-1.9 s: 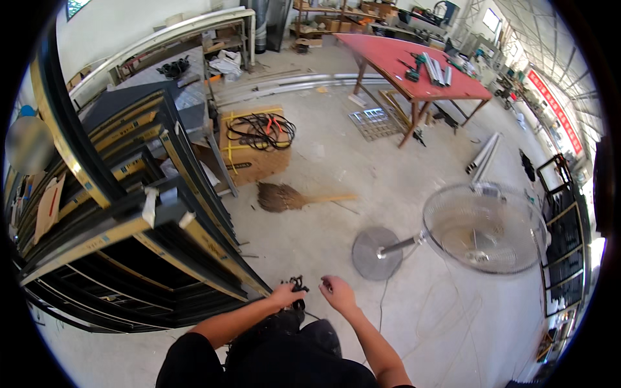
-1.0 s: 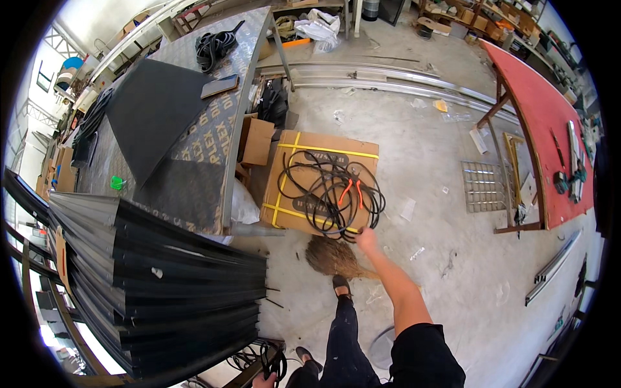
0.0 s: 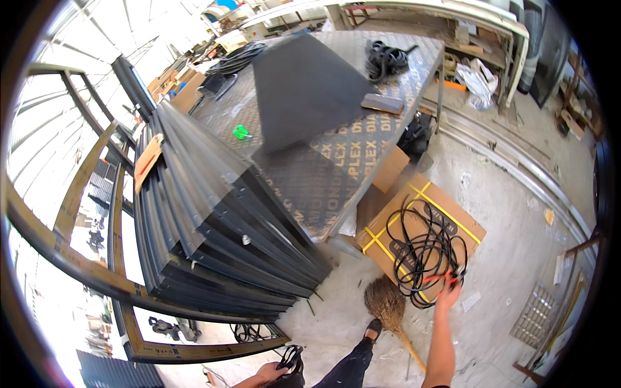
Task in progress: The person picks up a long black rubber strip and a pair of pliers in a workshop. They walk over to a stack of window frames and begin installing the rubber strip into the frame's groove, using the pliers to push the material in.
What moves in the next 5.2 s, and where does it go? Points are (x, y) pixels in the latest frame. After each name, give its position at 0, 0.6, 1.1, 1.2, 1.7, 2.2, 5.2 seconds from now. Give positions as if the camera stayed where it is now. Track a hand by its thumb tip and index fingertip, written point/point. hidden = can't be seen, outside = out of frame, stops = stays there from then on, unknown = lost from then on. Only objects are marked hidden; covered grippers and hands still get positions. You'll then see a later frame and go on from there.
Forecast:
orange-handled pliers: (445, 278) (327, 355) (268, 381) (260, 384) (193, 372) (128, 331) (128, 248)
long black rubber strip: (291, 361) (269, 366) (234, 370) (230, 374) (198, 371) (138, 330) (150, 266)
left hand: (288, 369)/(283, 371) (266, 380)/(267, 374) (235, 382)/(237, 377) (230, 385)/(232, 380) (185, 376)/(190, 374) (132, 330)/(137, 332) (155, 273)/(159, 273)
right hand: (448, 280)/(451, 280) (347, 348)/(348, 348) (291, 371)/(293, 374) (283, 375)/(286, 379) (214, 366)/(215, 367) (144, 333)/(149, 335) (145, 255)/(147, 252)

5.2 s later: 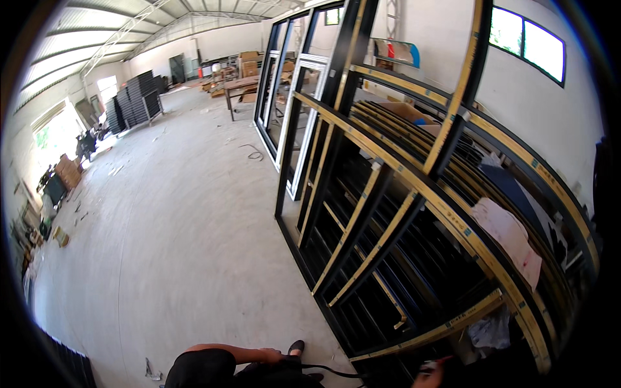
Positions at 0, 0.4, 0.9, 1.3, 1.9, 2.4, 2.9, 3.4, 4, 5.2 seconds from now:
orange-handled pliers: (429, 368) (374, 387) outside outside outside (375, 378) (388, 372) stops
long black rubber strip: (325, 370) (305, 371) (298, 371) (313, 363) (350, 358) (346, 362) (356, 353) (357, 354) (381, 382) (401, 382)
left hand: (280, 363)/(283, 362) (272, 358)/(275, 355) (251, 352)/(254, 356) (243, 344)/(244, 350) (335, 341)/(330, 337) (335, 360)/(332, 357) (362, 346)/(354, 348) (361, 345)/(357, 349) (367, 345)/(363, 345) (351, 356)/(355, 355)
right hand: (422, 371)/(428, 367) outside outside outside outside (374, 377)/(375, 380) (353, 360)/(360, 364) (349, 356)/(356, 357) outside (446, 387)/outside

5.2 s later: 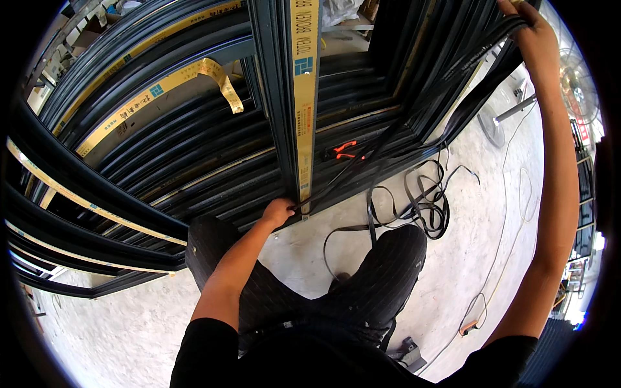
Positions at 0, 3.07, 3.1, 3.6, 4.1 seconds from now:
long black rubber strip: (403, 121) (363, 113) (363, 113) (358, 112) (407, 54)

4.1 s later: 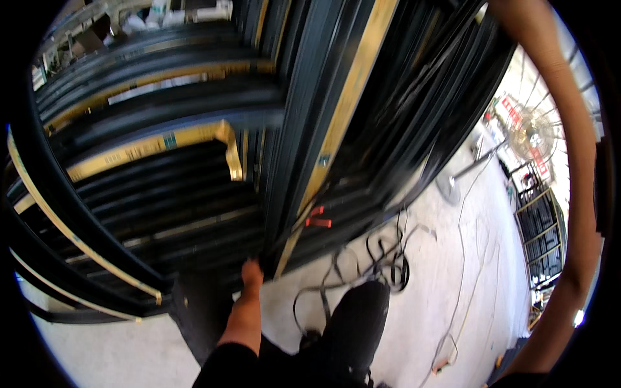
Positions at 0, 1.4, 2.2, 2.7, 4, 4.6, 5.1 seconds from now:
long black rubber strip: (374, 131) outside outside (354, 0) (282, 270) (285, 276) (310, 255)
left hand: (257, 267)/(257, 261) (256, 253)/(254, 252) (258, 258)/(257, 259) (259, 260)/(259, 262) (275, 270)/(270, 262) (285, 281)/(282, 285) (268, 270)/(265, 277)

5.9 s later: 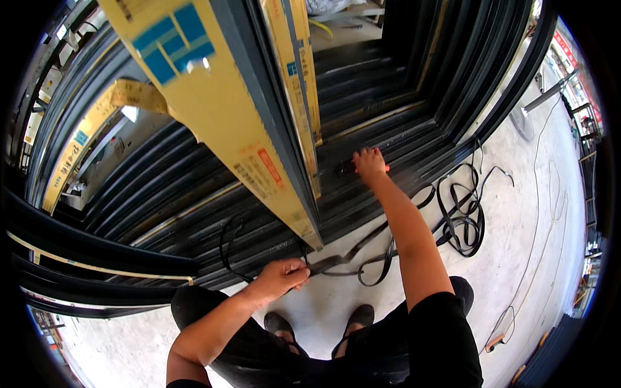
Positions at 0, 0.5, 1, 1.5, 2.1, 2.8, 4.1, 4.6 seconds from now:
orange-handled pliers: (363, 166) (357, 171) (358, 266) (316, 283) (317, 280) (323, 276) (363, 246) hidden
long black rubber strip: (325, 263) (325, 262) (324, 247) (306, 244) (306, 250) (302, 257) (307, 278) (310, 259)
left hand: (309, 273)/(308, 281) (313, 269)/(312, 278) (311, 254)/(308, 262) (297, 250)/(295, 259) (295, 257)/(293, 262) (297, 267)/(296, 270) (305, 280)/(302, 285) (306, 259)/(309, 253)
right hand: (363, 164)/(359, 156) (367, 179)/(365, 171) (374, 273)/(355, 254) (351, 304)/(338, 300) (340, 300)/(323, 289) (345, 286)/(340, 277) (364, 254)/(372, 243) (320, 269)/(326, 257)

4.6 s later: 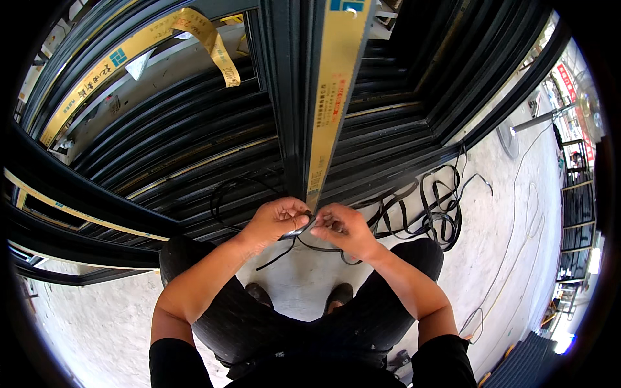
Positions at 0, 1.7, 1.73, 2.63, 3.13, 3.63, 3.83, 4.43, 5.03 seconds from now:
long black rubber strip: (309, 221) (359, 177) (385, 181) outside (437, 178) (483, 84) (369, 22) hidden hidden
left hand: (306, 220)/(308, 216) (323, 168)/(316, 162) (347, 180)/(338, 167) unknown
right hand: (318, 231)/(323, 220) (429, 200)/(425, 179) (420, 202)/(417, 177) (382, 223)/(384, 207) (571, 115)/(577, 86) (406, 301)/(418, 299) (388, 285)/(390, 280) (419, 264)/(428, 267) (398, 251)/(399, 247)

